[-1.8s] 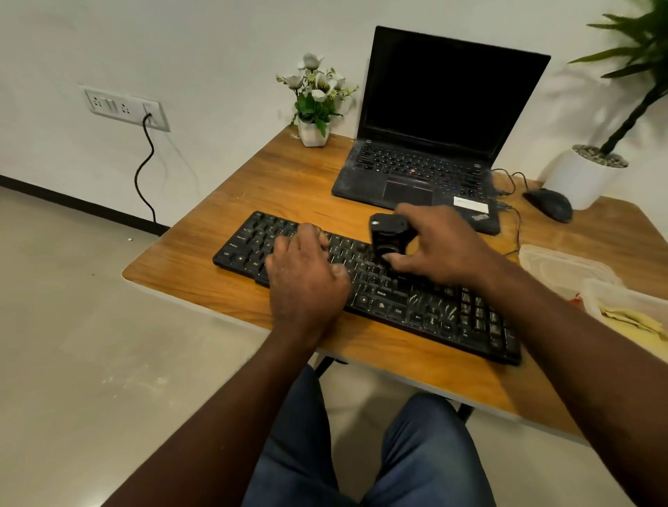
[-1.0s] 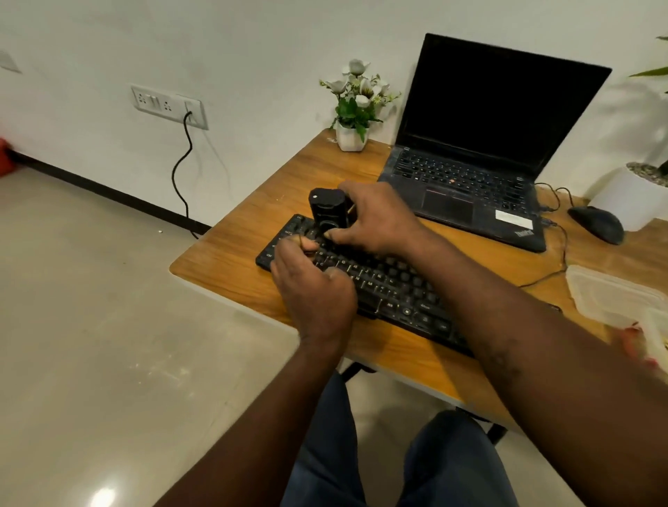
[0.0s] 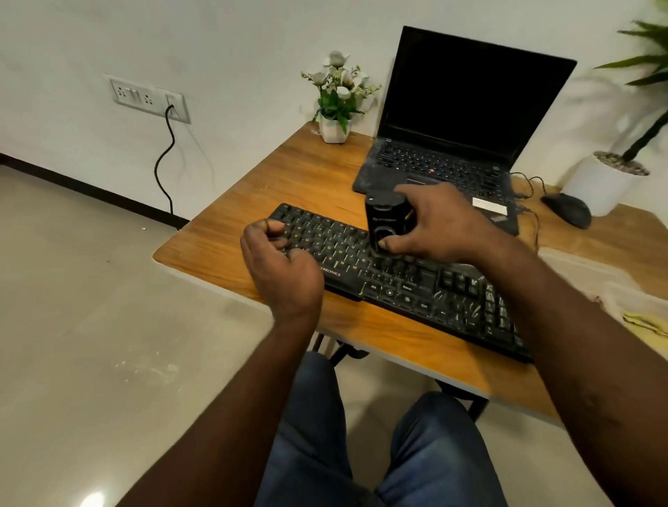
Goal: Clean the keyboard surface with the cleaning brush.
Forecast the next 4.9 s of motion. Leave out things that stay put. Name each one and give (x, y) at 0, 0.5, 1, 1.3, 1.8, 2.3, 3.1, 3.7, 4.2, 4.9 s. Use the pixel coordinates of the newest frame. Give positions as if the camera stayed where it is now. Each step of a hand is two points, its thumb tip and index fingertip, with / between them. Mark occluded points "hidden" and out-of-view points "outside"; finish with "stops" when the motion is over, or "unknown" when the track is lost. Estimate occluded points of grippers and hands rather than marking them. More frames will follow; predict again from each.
black cleaning brush: (387, 220) (284, 201) (415, 253) (442, 251) (276, 205) (412, 256) (478, 282) (466, 238) (491, 239) (527, 247)
left hand: (293, 260)/(283, 227) (261, 230)/(261, 215) (265, 231)/(259, 219) (258, 230)/(262, 218) (257, 227)/(251, 209) (258, 230)/(265, 219) (425, 278)/(426, 263) (438, 281)/(432, 259) stops
right hand: (384, 246)/(384, 211) (282, 222)/(287, 192) (407, 275)/(407, 242) (436, 276)/(433, 239) (272, 227)/(278, 196) (404, 281)/(404, 249) (468, 306)/(465, 265) (455, 254)/(464, 226) (476, 256)/(489, 223) (510, 265)/(523, 229)

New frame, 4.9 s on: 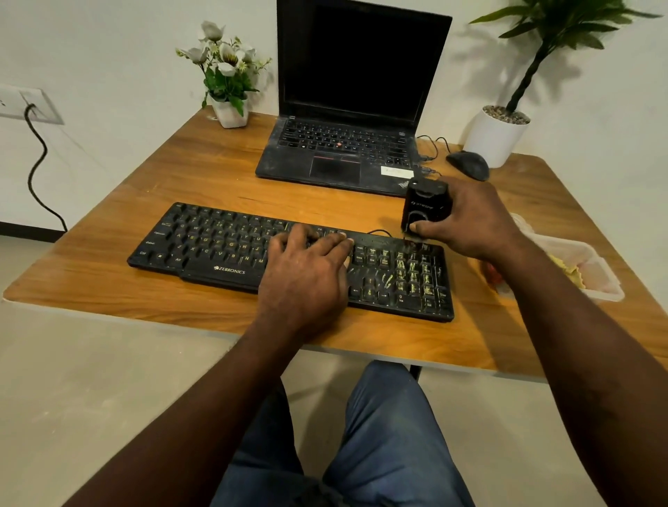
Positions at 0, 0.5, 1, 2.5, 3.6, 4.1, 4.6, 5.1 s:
black cleaning brush: (424, 208) (415, 210) (378, 211) (410, 218) (349, 227) (350, 222) (357, 215) (355, 241)
left hand: (343, 262)/(343, 235) (341, 259)/(342, 236) (338, 262)/(334, 240) (339, 263)/(333, 243) (329, 260)/(325, 245) stops
right hand: (411, 228)/(419, 191) (404, 231)/(410, 193) (370, 232)/(374, 197) (401, 239)/(406, 204) (350, 248)/(347, 208) (350, 245)/(346, 206) (352, 237)/(352, 196) (354, 263)/(349, 226)

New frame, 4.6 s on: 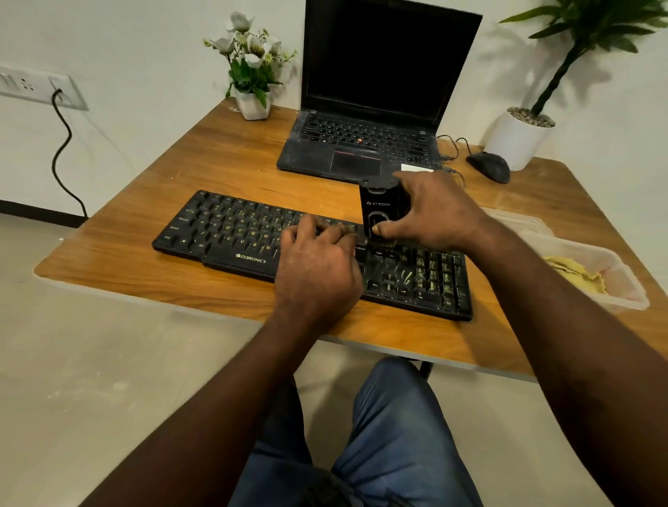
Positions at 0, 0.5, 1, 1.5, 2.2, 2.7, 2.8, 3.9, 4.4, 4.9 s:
black cleaning brush: (381, 210) (379, 235) (384, 236) (406, 230) (395, 244) (394, 239) (411, 245) (420, 244) stops
left hand: (351, 255)/(346, 240) (354, 254)/(346, 243) (353, 254)/(347, 241) (350, 252)/(347, 235) (356, 259)/(360, 248) stops
right hand: (375, 231)/(377, 191) (378, 257)/(373, 220) (376, 258)/(375, 218) (393, 250)/(398, 212) (385, 265)/(391, 229) (380, 263)/(390, 226) (398, 267)/(404, 231) (408, 270)/(410, 230) stops

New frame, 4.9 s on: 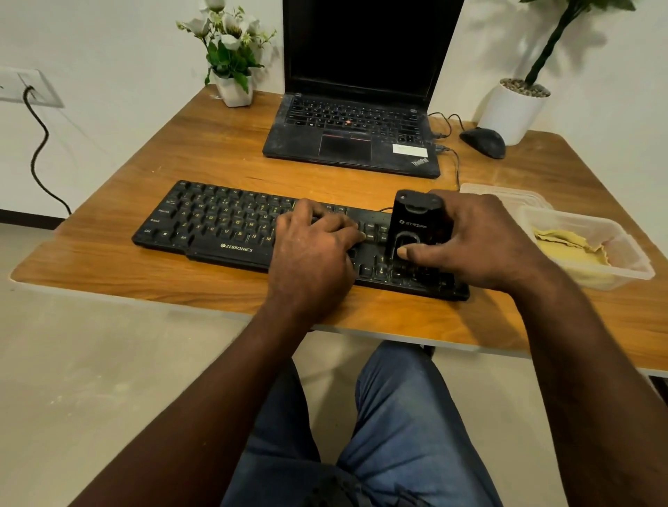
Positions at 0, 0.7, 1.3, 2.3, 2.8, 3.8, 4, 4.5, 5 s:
black cleaning brush: (414, 228) (415, 229) (400, 230) (423, 264) (468, 267) (426, 256) (430, 226) (411, 217) (389, 232)
left hand: (347, 245)/(356, 234) (345, 240)/(356, 230) (345, 241)/(353, 232) (337, 235)/(356, 232) (352, 242)/(364, 242) (349, 240)/(364, 242) stops
right hand: (401, 253)/(402, 212) (403, 254)/(408, 210) (389, 255)/(391, 208) (402, 290)/(415, 250) (443, 291)/(463, 260) (414, 278)/(421, 230) (415, 247)/(430, 207) (400, 236)/(416, 197) (384, 253)/(386, 209)

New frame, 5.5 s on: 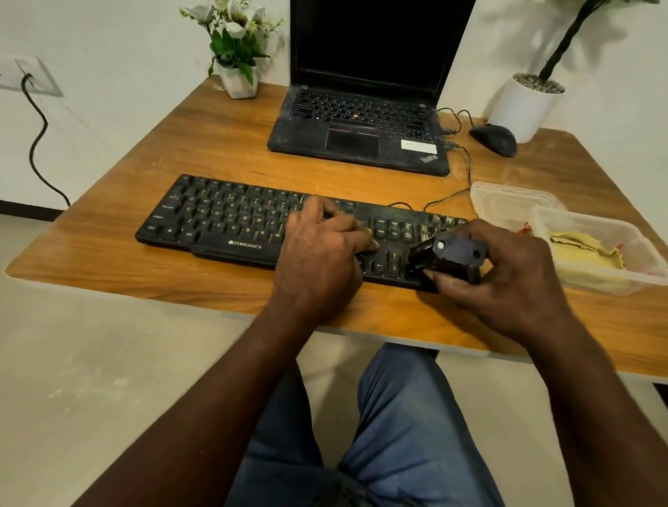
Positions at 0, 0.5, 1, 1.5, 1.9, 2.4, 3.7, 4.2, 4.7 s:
black cleaning brush: (446, 258) (450, 248) (405, 223) (425, 239) (439, 231) (470, 212) (418, 183) (429, 195) (438, 188)
left hand: (355, 240)/(371, 239) (351, 241)/(370, 237) (339, 238)/(361, 215) (359, 241)/(374, 235) (359, 240)/(374, 235) (357, 241)/(372, 238) stops
right hand: (433, 274)/(446, 244) (439, 270)/(449, 236) (400, 242)/(406, 203) (414, 263)/(416, 220) (426, 254)/(432, 201) (450, 237)/(464, 198) (406, 206)/(419, 168) (416, 218)/(427, 177) (427, 210)/(433, 167)

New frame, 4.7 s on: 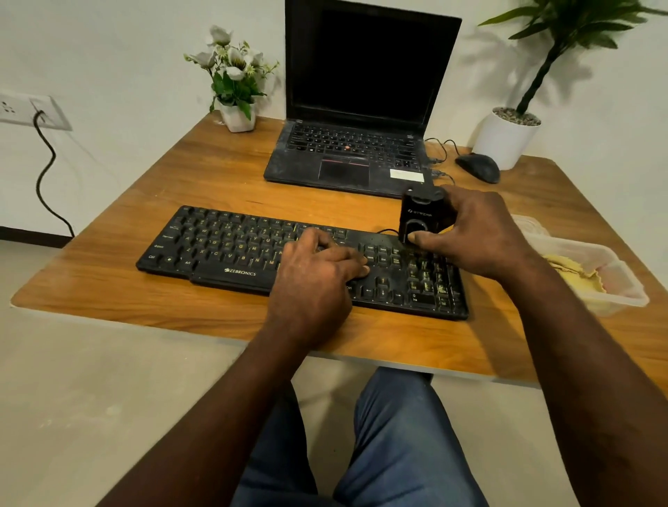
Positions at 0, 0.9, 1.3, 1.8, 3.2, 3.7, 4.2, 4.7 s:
black cleaning brush: (422, 216) (388, 249) (395, 254) (421, 251) (403, 247) (438, 235) (408, 235) (418, 251)
right hand: (412, 237)/(416, 197) (385, 263)/(384, 234) (394, 270)/(394, 238) (417, 268)/(420, 239) (400, 263)/(403, 237) (430, 257)/(436, 230) (411, 257)/(403, 223) (414, 278)/(410, 245)

